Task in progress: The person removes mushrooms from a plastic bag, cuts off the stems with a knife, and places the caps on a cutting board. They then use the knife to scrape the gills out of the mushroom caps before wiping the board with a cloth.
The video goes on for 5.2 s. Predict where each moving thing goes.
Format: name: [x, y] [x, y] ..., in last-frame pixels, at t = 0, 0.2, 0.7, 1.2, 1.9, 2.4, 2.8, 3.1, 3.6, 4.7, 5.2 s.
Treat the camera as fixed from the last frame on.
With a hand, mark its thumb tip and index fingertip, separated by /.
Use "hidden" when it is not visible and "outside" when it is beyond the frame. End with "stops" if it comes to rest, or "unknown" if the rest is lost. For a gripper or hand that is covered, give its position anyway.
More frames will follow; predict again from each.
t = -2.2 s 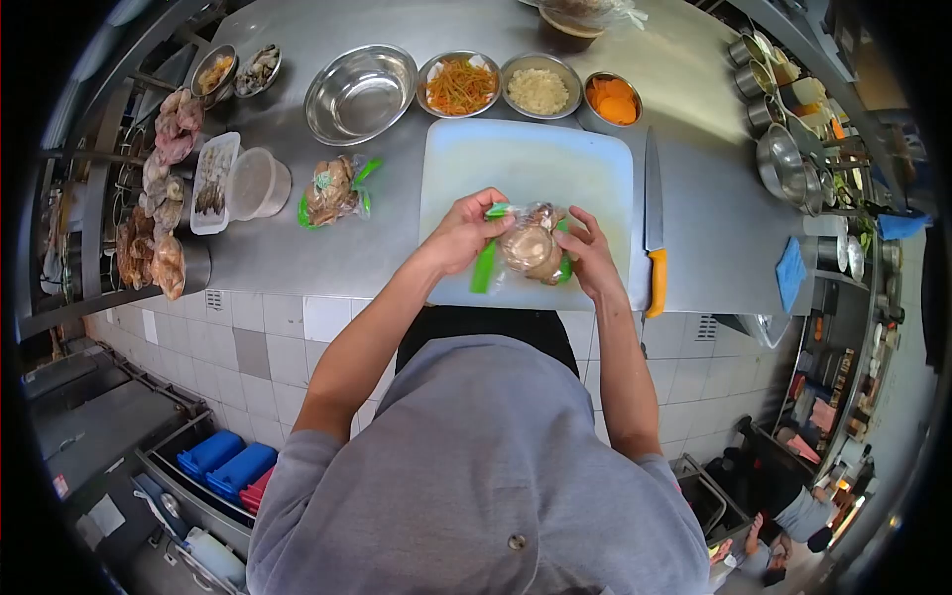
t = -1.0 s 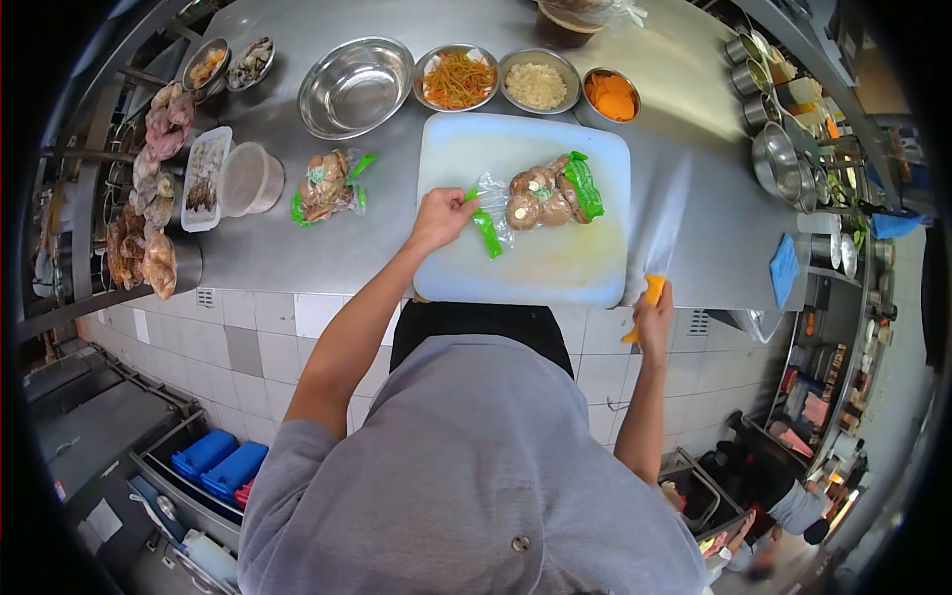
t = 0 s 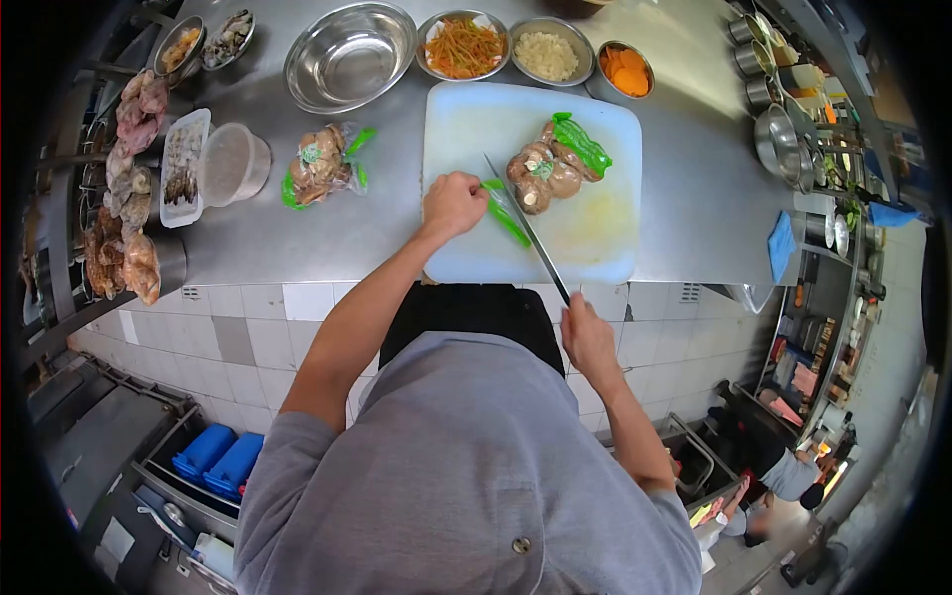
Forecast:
clear and green mushroom bag: [553, 165] [559, 166] [559, 166] [559, 166] [526, 174] [442, 173] [388, 165] [390, 173] [391, 161] [360, 137] [359, 137]
yellow-handled knife: [541, 253] [570, 298] [665, 248] [681, 173] stops
green plastic bag strip: [506, 219] [491, 222] [403, 218] [385, 137] stops
left hand: [480, 191]/[473, 198] [474, 193]/[467, 199] [416, 179]/[405, 177] [382, 163]/[367, 142] [477, 181]/[473, 180] [402, 186]/[399, 184] [411, 199]/[364, 151] [390, 171]/[384, 146] [360, 143]/[366, 135] [313, 130]/[310, 130] [326, 110]/[316, 124]
right hand: [564, 312]/[573, 306] [593, 352]/[600, 341] [657, 274]/[670, 261] [632, 182]/[640, 166] [564, 178]/[567, 162] [483, 148]/[485, 156] [385, 164]/[395, 166] [400, 143]/[401, 132] [431, 145]/[431, 131] [417, 80]/[423, 97] [402, 95]/[416, 107]

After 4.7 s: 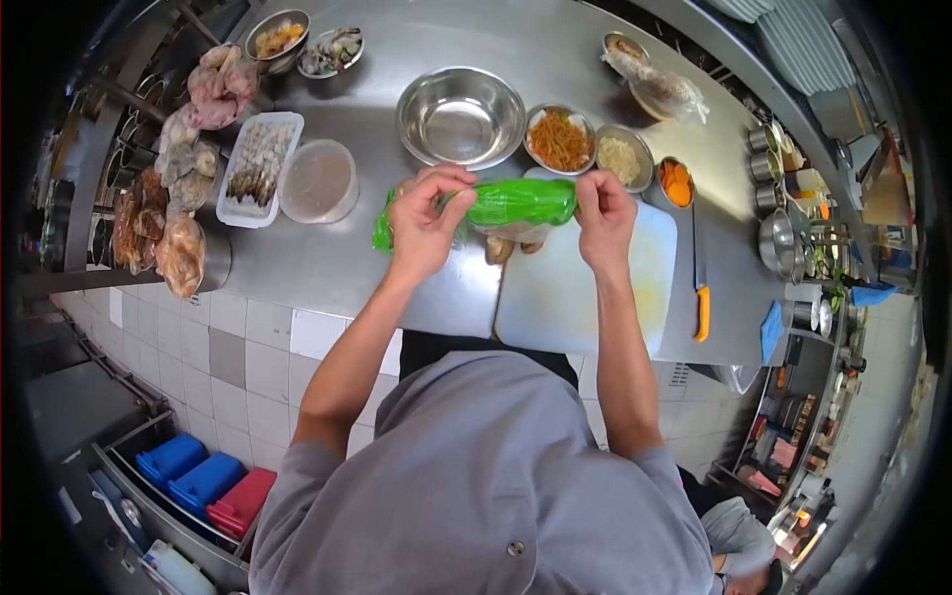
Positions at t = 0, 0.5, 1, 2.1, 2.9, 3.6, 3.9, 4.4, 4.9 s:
clear and green mushroom bag: [513, 208] [501, 206] [486, 210] [521, 170] [494, 211] [474, 220] [474, 244] [466, 303] [462, 324]
brown shiitake mushroom: hidden hidden hidden hidden hidden [470, 182] [469, 213] [464, 275] [466, 297]
left hand: [472, 187]/[468, 186] [482, 173]/[466, 181] [455, 157]/[440, 179] [478, 147]/[465, 141] [495, 152]/[501, 144] [428, 161]/[442, 162] [439, 179]/[448, 182] [443, 263]/[445, 276] [449, 265]/[459, 293]
right hand: [575, 178]/[573, 192] [547, 182]/[552, 195] [523, 192]/[523, 194] [572, 161]/[575, 165] [524, 188]/[524, 178] [516, 248]/[519, 243] [495, 260]/[492, 241] [483, 287]/[480, 269] [471, 308]/[464, 294]

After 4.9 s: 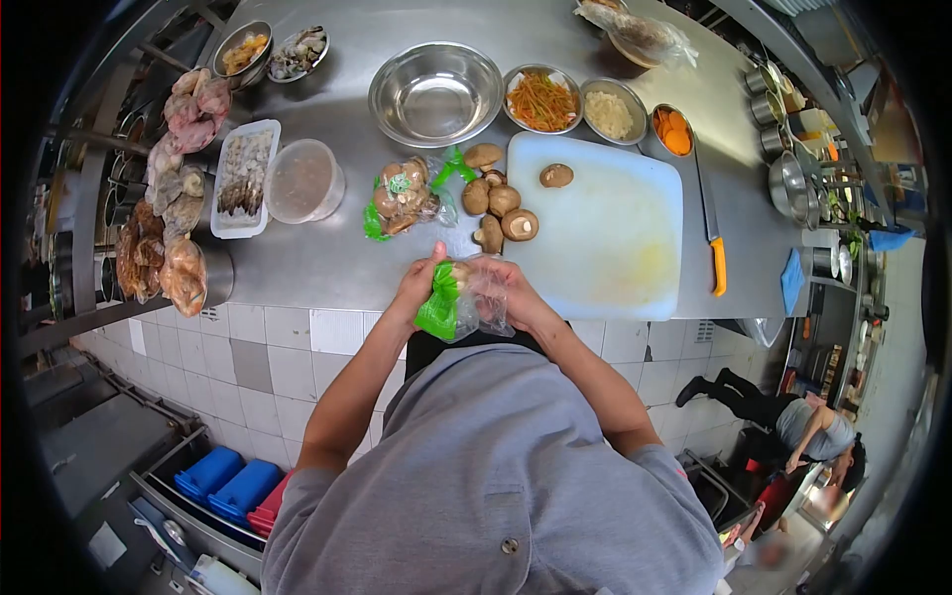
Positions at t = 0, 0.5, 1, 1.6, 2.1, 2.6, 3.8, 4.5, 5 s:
clear and green mushroom bag: [461, 302] [458, 289] [438, 283] [463, 276] [445, 248] [517, 257] [770, 349] [812, 339] hidden
brown shiitake mushroom: [464, 274] [466, 264] [451, 262] [472, 246] [520, 245] [556, 218] stops
left hand: [440, 244]/[456, 271] [446, 234]/[440, 261] [416, 223]/[415, 250] [450, 241]/[448, 244] [396, 210]/[405, 218] [486, 242]/[490, 246] [765, 354]/[771, 342] [792, 318]/[790, 309] [750, 354]/[746, 350]
right hand: [467, 284]/[459, 271] [466, 275]/[466, 264] [452, 274]/[451, 261] [483, 260]/[484, 234] [528, 252]/[532, 236] [534, 290]/[551, 239] [774, 348]/[780, 339] [812, 333]/[815, 334] [802, 320]/[799, 319]

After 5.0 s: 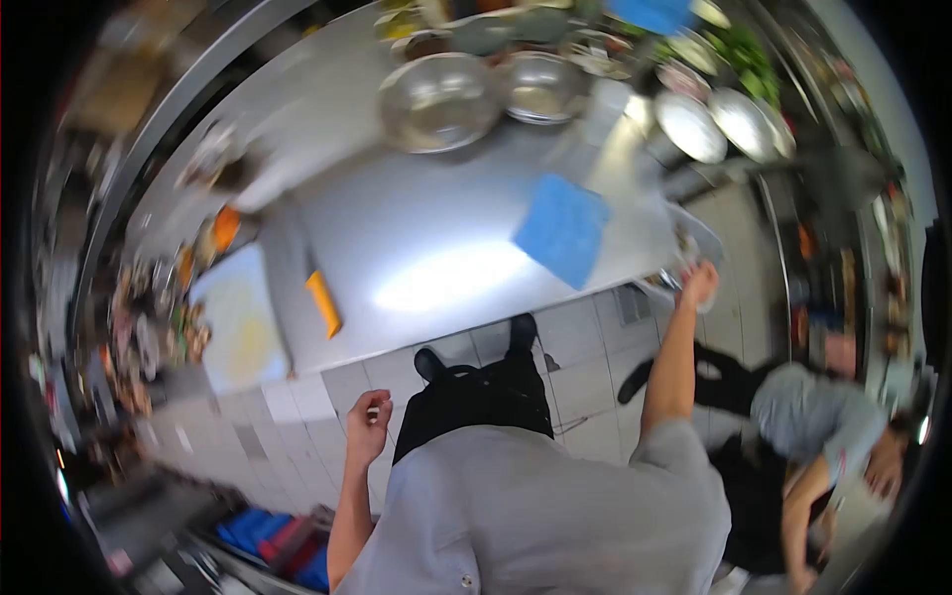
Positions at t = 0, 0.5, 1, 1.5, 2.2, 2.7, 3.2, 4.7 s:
yellow-handled knife: [311, 268] [311, 268] [307, 265] [319, 265] [274, 357] [243, 369] stops
brown shiitake mushroom: [204, 335] [204, 335] [204, 335] [204, 335] [217, 330] stops
left hand: [388, 402]/[387, 396] [354, 479]/[350, 475] [277, 463]/[272, 457] [208, 366]/[203, 360] [215, 336]/[213, 329] [218, 337]/[214, 327] stops
right hand: [704, 261]/[706, 260] [368, 330]/[369, 310] [320, 304]/[326, 278] [332, 298]/[331, 280] [280, 368]/[282, 349] [257, 388]/[250, 365] [268, 378]/[259, 357] [262, 380]/[252, 359]

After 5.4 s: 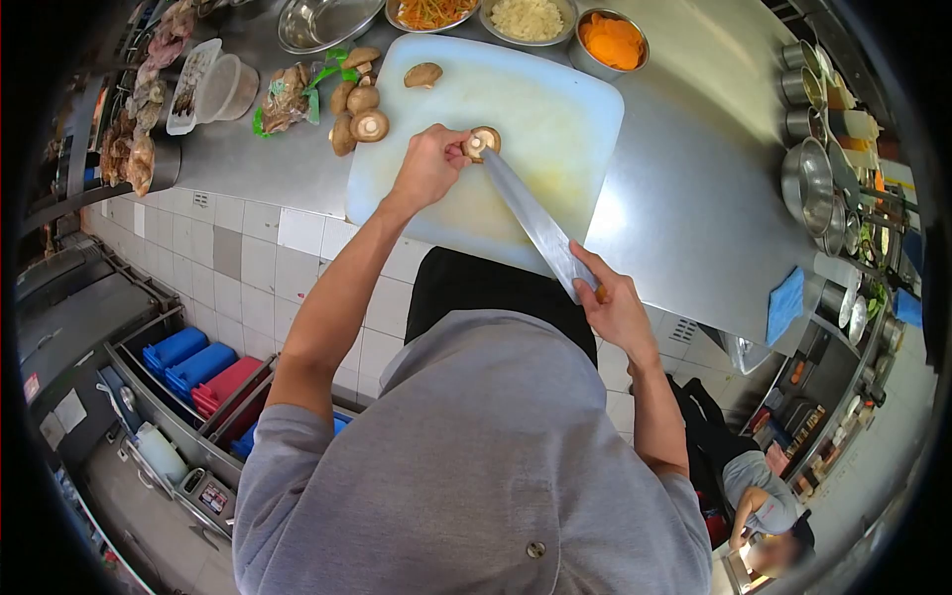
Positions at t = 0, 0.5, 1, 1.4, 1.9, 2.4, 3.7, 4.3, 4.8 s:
yellow-handled knife: [553, 248] [558, 249] [594, 257] [660, 281] [661, 274] [638, 264] [582, 290] [584, 287] [577, 282]
brown shiitake mushroom: [482, 144] [481, 144] [481, 144] [481, 144] [489, 131] [483, 90] stops
brown shiitake mushroom: [422, 74] [422, 74] [422, 74] [422, 74] [422, 74] [421, 75] [519, 171] stops
left hand: [465, 159]/[469, 135] [466, 160]/[469, 135] [457, 143]/[456, 129] [631, 190]/[629, 173] [496, 149]/[491, 116] [424, 90]/[424, 63] [512, 187]/[523, 159] [506, 189]/[517, 158] [501, 191]/[506, 161]
right hand: [579, 283]/[574, 242] [584, 280]/[576, 242] [619, 297]/[620, 259] [646, 304]/[661, 289] [650, 298]/[664, 283] [631, 295]/[643, 276] [597, 336]/[605, 295] [600, 329]/[602, 287] [596, 325]/[598, 281]

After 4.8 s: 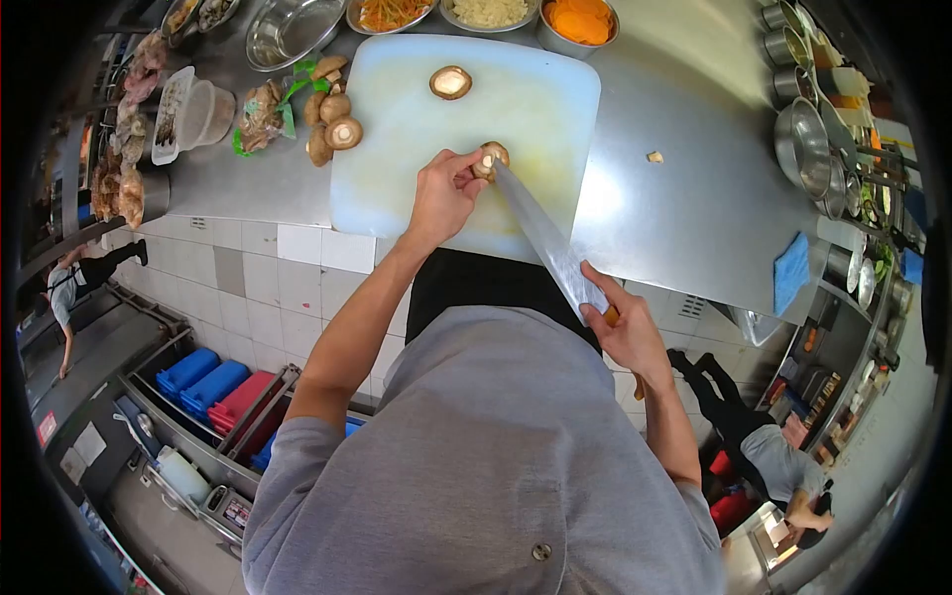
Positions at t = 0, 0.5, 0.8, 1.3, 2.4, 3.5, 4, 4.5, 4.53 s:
yellow-handled knife: [565, 268] [561, 270] [569, 274] [634, 285] [657, 267] [619, 247] [589, 268] stops
brown shiitake mushroom: [491, 161] [490, 160] [493, 165] [492, 166] [502, 170] [417, 65] stops
brown shiitake mushroom: [344, 132] [344, 132] [344, 132] [344, 132] [344, 132] [379, 150] [509, 144] stops
left hand: [480, 182]/[481, 152] [480, 185]/[479, 155] [482, 173]/[478, 155] [572, 154]/[561, 140] [511, 189]/[512, 146] [379, 155]/[372, 128] [512, 159]/[510, 128] [508, 166]/[508, 138] [507, 166]/[507, 138]
right hand: [589, 311]/[587, 265] [585, 314]/[584, 269] [590, 313]/[589, 268] [642, 333]/[654, 299] [656, 311]/[667, 290] [627, 295]/[636, 282] [606, 311]/[612, 278] stops

